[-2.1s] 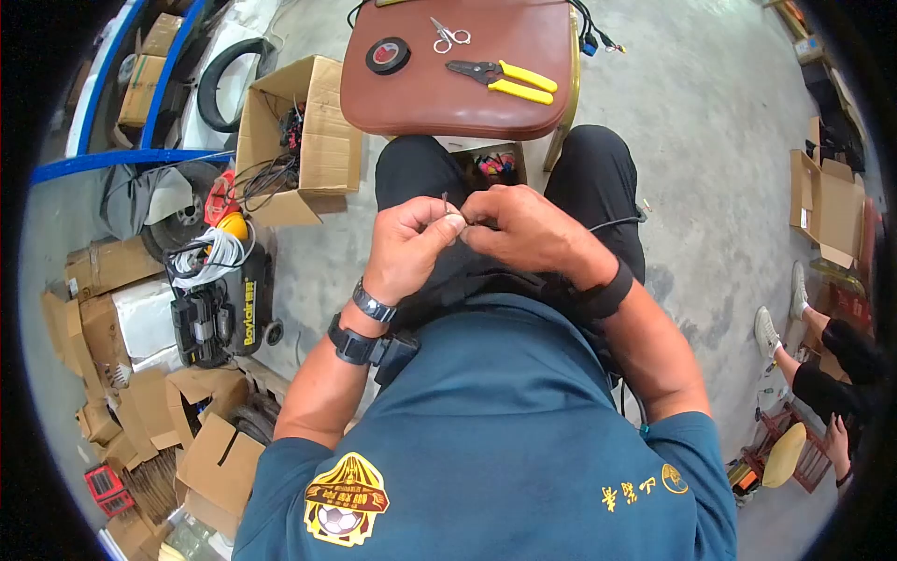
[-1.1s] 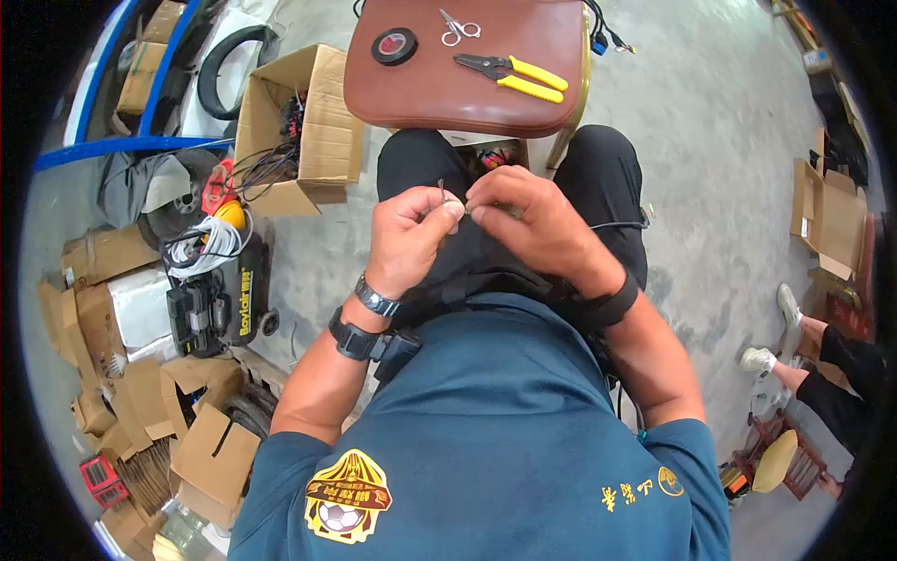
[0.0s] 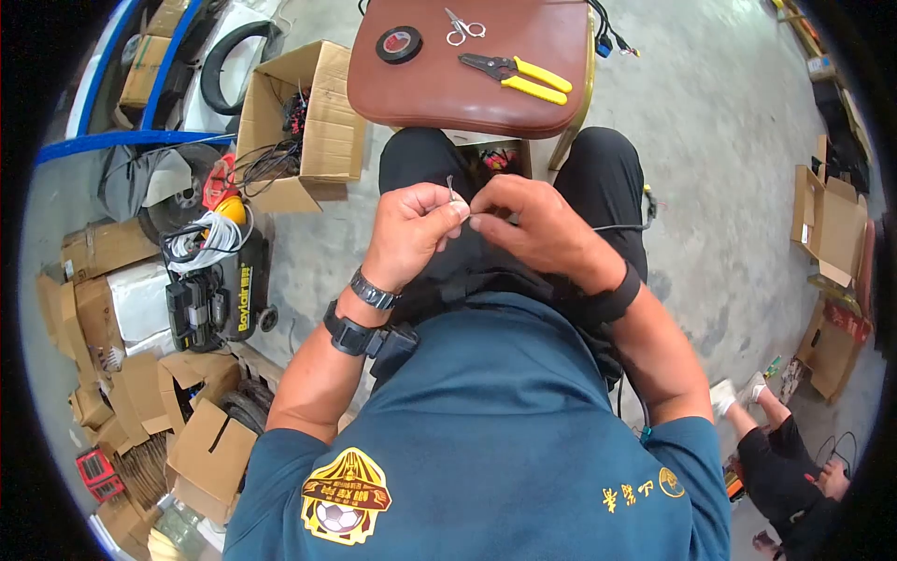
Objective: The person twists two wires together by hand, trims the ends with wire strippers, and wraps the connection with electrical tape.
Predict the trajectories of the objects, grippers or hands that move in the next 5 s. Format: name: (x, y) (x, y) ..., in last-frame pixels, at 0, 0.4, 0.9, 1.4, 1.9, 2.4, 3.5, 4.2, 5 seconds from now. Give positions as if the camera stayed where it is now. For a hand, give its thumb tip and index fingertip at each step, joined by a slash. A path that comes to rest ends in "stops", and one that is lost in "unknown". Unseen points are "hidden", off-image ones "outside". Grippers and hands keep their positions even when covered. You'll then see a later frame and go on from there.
left hand: (463, 203)/(463, 213) (463, 201)/(463, 215) (458, 206)/(465, 199) (458, 207)/(461, 202) (457, 204)/(460, 206) (464, 216)/(461, 205) (464, 219)/(455, 206) (457, 236)/(461, 221) (475, 234)/(464, 227)

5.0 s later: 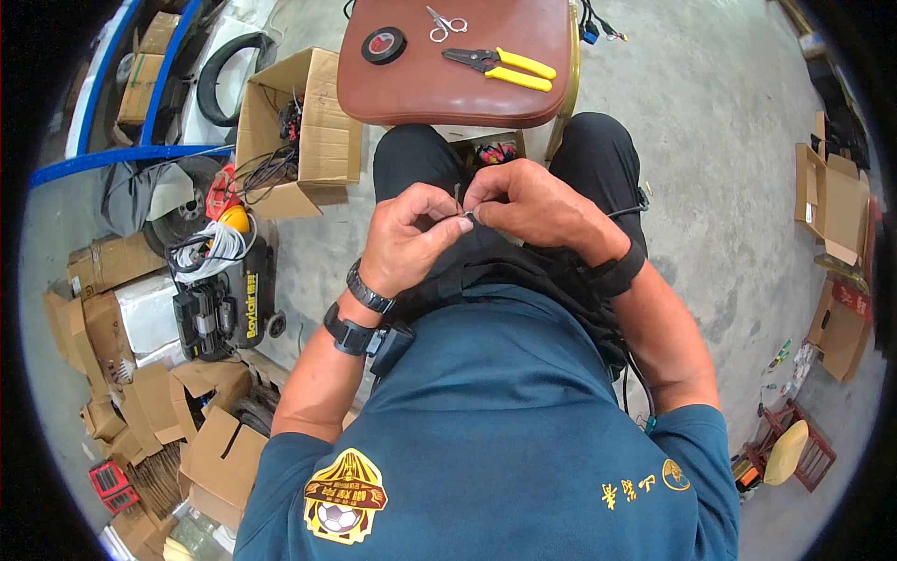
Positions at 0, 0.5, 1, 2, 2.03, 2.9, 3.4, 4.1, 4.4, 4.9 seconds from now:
black spliced cable: (469, 215) (459, 212) (464, 208) (457, 207) (457, 207) (455, 203) (458, 203) (454, 212) (445, 205) (453, 202)
left hand: (464, 223)/(452, 216) (447, 200)/(441, 183) (446, 217)/(448, 195) (442, 209)/(447, 185) (443, 209)/(448, 186) (451, 223)/(451, 175) (452, 227)/(457, 180) (442, 201)/(454, 182) (441, 194)/(452, 180) (443, 192)/(454, 178)
right hand: (482, 216)/(474, 211) (474, 211)/(470, 208) (478, 205)/(472, 204) (472, 203)/(465, 197) (471, 204)/(466, 198) (471, 197)/(468, 192) (473, 195)/(470, 193) (469, 214)/(463, 204) (456, 212)/(456, 204) (467, 200)/(466, 194)

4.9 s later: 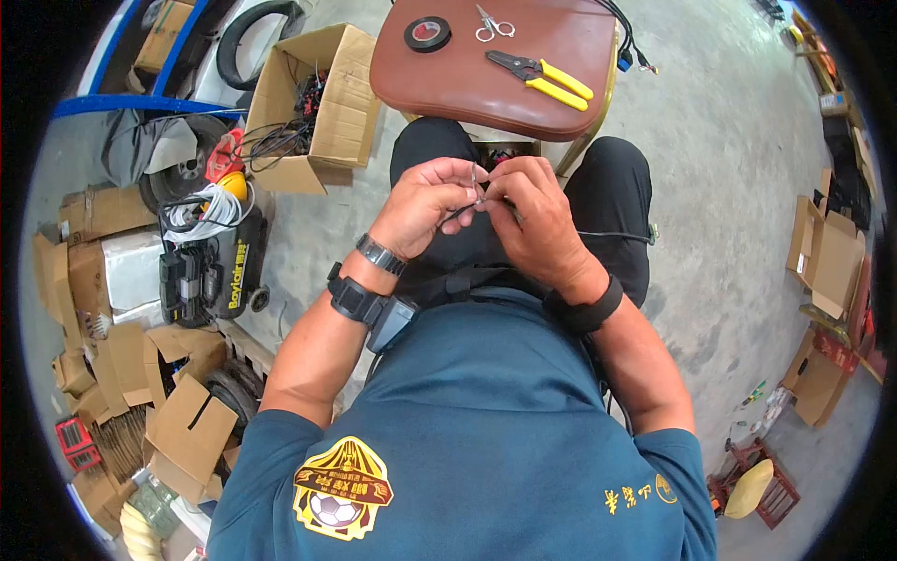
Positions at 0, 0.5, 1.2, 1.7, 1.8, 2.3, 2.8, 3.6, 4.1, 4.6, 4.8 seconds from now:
black spliced cable: (482, 202) (486, 201) (488, 207) (499, 205) (498, 206) (497, 215) (496, 217) (492, 218) (488, 217) (490, 209) (489, 209)
left hand: (472, 190)/(485, 178) (473, 192)/(480, 170) (478, 202)/(485, 169) (475, 195)/(480, 167) (475, 195)/(481, 168) (488, 224)/(492, 206) (482, 214)/(484, 207) (480, 231)/(475, 211) (479, 237)/(485, 216) (481, 217)/(485, 199) (481, 215)/(483, 198)
right hand: (497, 202)/(499, 196) (496, 202)/(497, 192) (493, 195)/(488, 188) (510, 215)/(504, 191) (505, 215)/(503, 192) (506, 220)/(506, 203) (503, 226)/(501, 210) (505, 224)/(498, 214) (500, 221)/(499, 220) (502, 214)/(498, 220) (501, 213)/(499, 216)

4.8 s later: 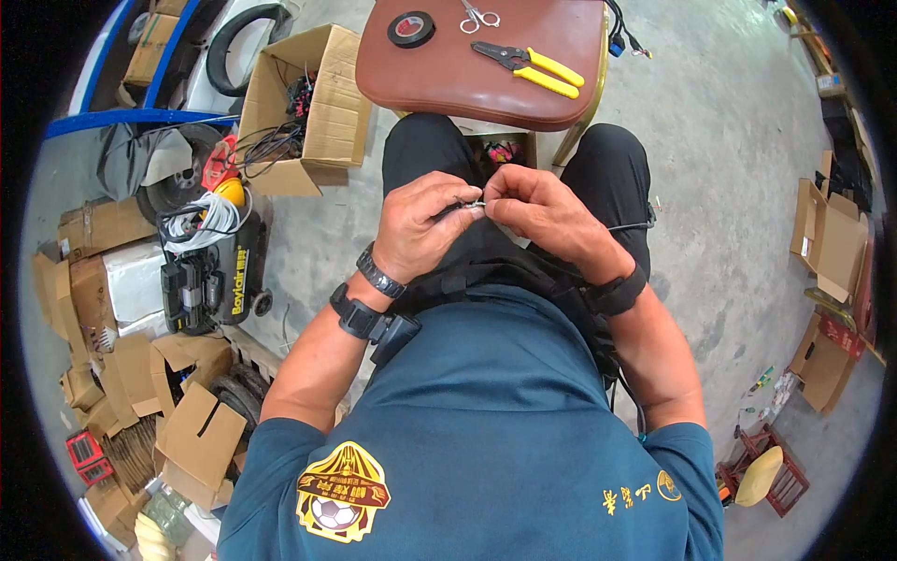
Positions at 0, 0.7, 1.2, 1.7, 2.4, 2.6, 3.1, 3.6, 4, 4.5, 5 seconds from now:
black spliced cable: (479, 205) (480, 212) (479, 214) (480, 228) (486, 210) (488, 210) (486, 215) (485, 211) (483, 229) (488, 215) (485, 214)
left hand: (472, 212)/(473, 195) (476, 220)/(475, 208) (475, 223)/(473, 209) (480, 239)/(478, 232) (474, 221)/(483, 193) (476, 217)/(481, 191) (480, 225)/(477, 209) (480, 219)/(474, 216) (474, 229)/(469, 228) (481, 225)/(479, 208) (475, 217)/(475, 202)
right hand: (492, 209)/(490, 212) (494, 208)/(489, 214) (493, 215)/(489, 215) (493, 230)/(500, 227) (501, 210)/(497, 216) (503, 208)/(498, 218) (501, 213)/(496, 222) (496, 213)/(496, 211) (491, 234)/(501, 234) (501, 215)/(496, 224) (497, 213)/(494, 227)

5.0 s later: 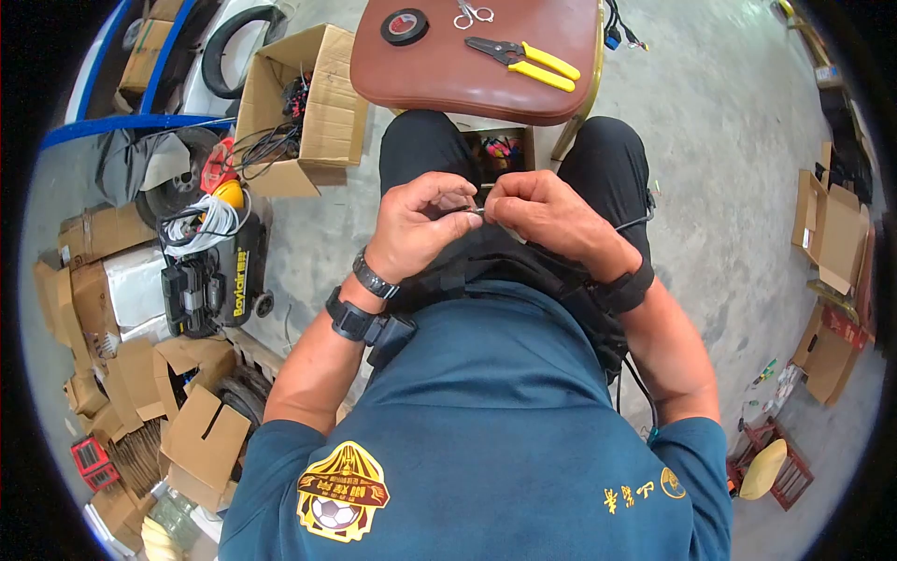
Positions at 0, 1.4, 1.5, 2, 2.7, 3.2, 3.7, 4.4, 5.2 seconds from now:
black spliced cable: (482, 210) (470, 225) (471, 214) (468, 209) (467, 214) (468, 217) (481, 203) (459, 225) (488, 210)
left hand: (472, 214)/(471, 198) (462, 226)/(464, 225) (455, 216)/(460, 216) (451, 205)/(455, 207) (454, 215)/(455, 215) (456, 220)/(455, 218) (446, 205)/(448, 203) (449, 226)/(450, 223) (464, 227)/(470, 204)
right hand: (494, 209)/(491, 223) (482, 225)/(479, 233) (487, 216)/(483, 209) (480, 219)/(474, 202) (477, 222)/(474, 208) (479, 221)/(482, 216) (487, 222)/(481, 190) (469, 232)/(467, 224) (507, 226)/(502, 206)

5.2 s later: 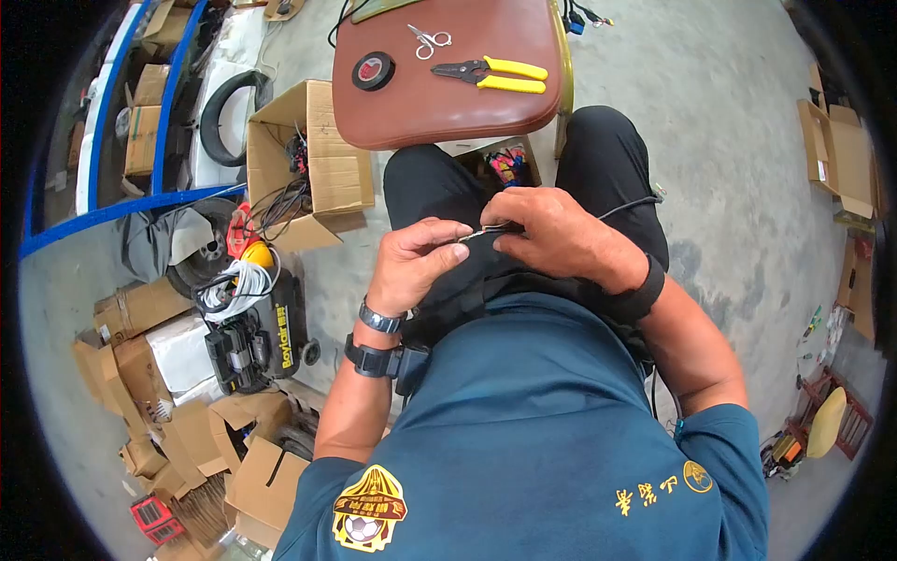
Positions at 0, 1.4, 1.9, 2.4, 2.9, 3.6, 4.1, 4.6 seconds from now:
black spliced cable: (485, 231) (517, 228) (502, 219) (492, 225) (489, 217) (489, 205) stops
yellow-handled wire strippers: (486, 73) (484, 79) (549, 216) (526, 269) (513, 248) (507, 229) stops
left hand: (465, 253)/(467, 230) (460, 252)/(461, 241) (451, 242)/(454, 232) (435, 249)/(439, 237) (433, 236)/(436, 225) (435, 229)/(437, 218) (433, 229)/(440, 217) (432, 230)/(434, 221)
right hand: (506, 242)/(497, 224) (493, 97)/(489, 76) (556, 238)/(537, 217) (544, 293)/(530, 263) (523, 268)/(501, 224) (529, 249)/(501, 207) (532, 233)/(502, 204) (529, 243)/(497, 208)

